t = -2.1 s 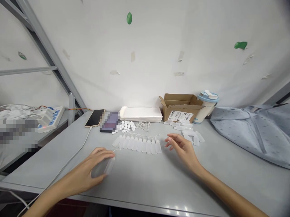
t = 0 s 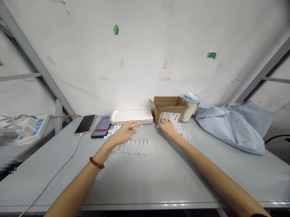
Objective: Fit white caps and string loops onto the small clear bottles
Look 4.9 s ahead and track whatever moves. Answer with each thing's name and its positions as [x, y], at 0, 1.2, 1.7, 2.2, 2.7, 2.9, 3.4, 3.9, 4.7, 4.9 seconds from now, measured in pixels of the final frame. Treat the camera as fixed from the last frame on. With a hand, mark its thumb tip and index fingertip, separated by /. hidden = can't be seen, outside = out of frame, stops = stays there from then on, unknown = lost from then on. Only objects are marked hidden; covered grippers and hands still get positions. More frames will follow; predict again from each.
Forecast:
small clear bottle: [160, 125] [154, 141] [154, 143] [153, 143] [156, 144] [156, 145] [155, 147] stops
white string loop: [138, 127] [149, 133] [154, 133] [151, 133] [155, 131] [154, 132] [154, 138] [153, 138] stops
left hand: [137, 129]/[144, 126] [147, 137]/[151, 129] [152, 140]/[153, 138] [152, 140]/[152, 138] [156, 151]/[160, 138] [156, 150]/[159, 139] [156, 152]/[157, 139] [157, 153]/[158, 141] [138, 135]/[136, 133] [139, 134]/[137, 131]
right hand: [164, 126]/[159, 125] [155, 144]/[152, 134] [153, 147]/[152, 137] [152, 148]/[151, 137] [154, 143]/[155, 139] [154, 143]/[155, 140] [158, 142]/[154, 143] [157, 143]/[154, 145] [173, 132]/[165, 128] [173, 132]/[166, 129]

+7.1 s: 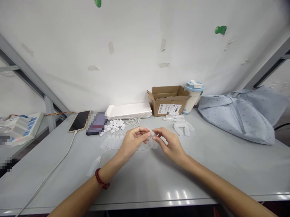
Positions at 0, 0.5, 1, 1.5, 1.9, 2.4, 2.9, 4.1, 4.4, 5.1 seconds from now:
small clear bottle: [154, 136] [153, 137] [152, 136] [153, 139] [152, 141] [117, 157] [101, 166] stops
small clear bottle: hidden hidden hidden hidden hidden hidden hidden [171, 121] [177, 123] [175, 129]
white string loop: [150, 131] [146, 129] [152, 126] [154, 126] [141, 134] [125, 144] [109, 154] hidden hidden hidden
left hand: [151, 133]/[151, 134] [153, 136]/[153, 136] [151, 134]/[151, 131] [155, 144]/[158, 133] [155, 146]/[158, 134] [117, 164]/[121, 145] [99, 173]/[108, 154] [135, 127]/[136, 130] [134, 127]/[138, 127] [131, 129]/[133, 115]
right hand: [155, 137]/[152, 134] [153, 139]/[152, 136] [153, 139]/[151, 134] [153, 137]/[152, 133] [152, 137]/[152, 135] [152, 137]/[152, 137] [153, 133]/[154, 135] [172, 124]/[167, 120] [176, 124]/[174, 122] [178, 132]/[177, 132]

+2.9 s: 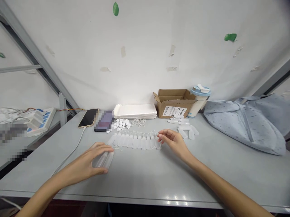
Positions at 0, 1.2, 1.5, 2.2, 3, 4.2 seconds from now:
small clear bottle: hidden [176, 124] [182, 126] [179, 132] [163, 132] [163, 134]
white string loop: hidden hidden [142, 122] [139, 120] [150, 122] [157, 124]
left hand: [106, 167]/[115, 150] [140, 127]/[141, 130] [139, 127]/[143, 127] [137, 128]/[140, 115] [147, 134]/[154, 122] [157, 146]/[167, 135]
right hand: [159, 134]/[159, 135] [177, 126]/[172, 123] [181, 127]/[178, 124] [182, 135]/[181, 135] [163, 134]/[161, 132] [163, 133]/[161, 130]

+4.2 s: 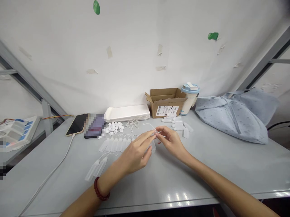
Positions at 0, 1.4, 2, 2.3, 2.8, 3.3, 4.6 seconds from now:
small clear bottle: [156, 134] [154, 141] [152, 139] [152, 139] [152, 144] [154, 146] [106, 175]
white string loop: [149, 125] [148, 126] [151, 125] [152, 125] [151, 126] [150, 129] [113, 155]
left hand: [150, 147]/[159, 136] [153, 147]/[157, 133] [149, 145]/[158, 133] [152, 145]/[155, 132] [153, 146]/[157, 136] [153, 154]/[154, 139] [101, 178]/[114, 164]
right hand: [156, 133]/[154, 131] [155, 135]/[150, 134] [152, 138]/[148, 133] [152, 137]/[147, 133] [151, 140]/[147, 135] [150, 143]/[145, 141] [163, 126]/[162, 129]

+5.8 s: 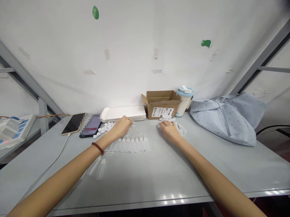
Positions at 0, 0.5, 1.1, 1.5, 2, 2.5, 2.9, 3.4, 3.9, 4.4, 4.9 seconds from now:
small clear bottle: [160, 125] [156, 128] [146, 138] [144, 139] [145, 139] [145, 139] [145, 139] [145, 139] [147, 144] [126, 162] [109, 169]
white string loop: [132, 123] [131, 123] [139, 130] [139, 132] [140, 131] [141, 131] [142, 129] [145, 127] hidden hidden hidden
left hand: [130, 125]/[132, 128] [131, 122]/[132, 123] [141, 134]/[140, 134] [142, 135]/[143, 137] [142, 136]/[145, 140] [144, 135]/[144, 141] [144, 137]/[146, 141] [139, 137]/[144, 132] [149, 148]/[150, 136] [124, 170]/[130, 153] [106, 177]/[111, 158]
right hand: [164, 127]/[159, 126] [157, 130]/[152, 127] [146, 141]/[143, 134] [145, 143]/[143, 136] [146, 142]/[143, 135] [145, 142]/[144, 137] [145, 142]/[144, 136] [145, 141]/[145, 137] [146, 139]/[146, 136] [127, 163]/[124, 159] [112, 182]/[115, 169]

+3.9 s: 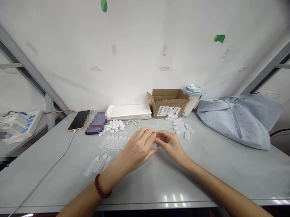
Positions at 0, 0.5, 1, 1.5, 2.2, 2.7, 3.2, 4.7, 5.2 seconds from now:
small clear bottle: [154, 143] [132, 161] [115, 167] [115, 167] [113, 165] [113, 164] [113, 165] hidden hidden
small clear bottle: hidden hidden hidden hidden hidden hidden [166, 119] [157, 137] [153, 138]
white string loop: hidden hidden hidden hidden hidden hidden [134, 122] [145, 132] [145, 138]
left hand: [156, 148]/[158, 136] [131, 169]/[137, 153] [113, 176]/[118, 157] [105, 175]/[114, 156] [88, 175]/[97, 155] [97, 163]/[100, 147] [132, 122]/[134, 124] [146, 132]/[144, 129] [150, 134]/[148, 131]
right hand: [154, 139]/[153, 135] [134, 163]/[130, 158] [119, 181]/[121, 167] [112, 182]/[120, 164] [110, 179]/[118, 162] [114, 178]/[122, 161] [164, 120]/[162, 118] [156, 138]/[152, 133] [155, 141]/[151, 135]

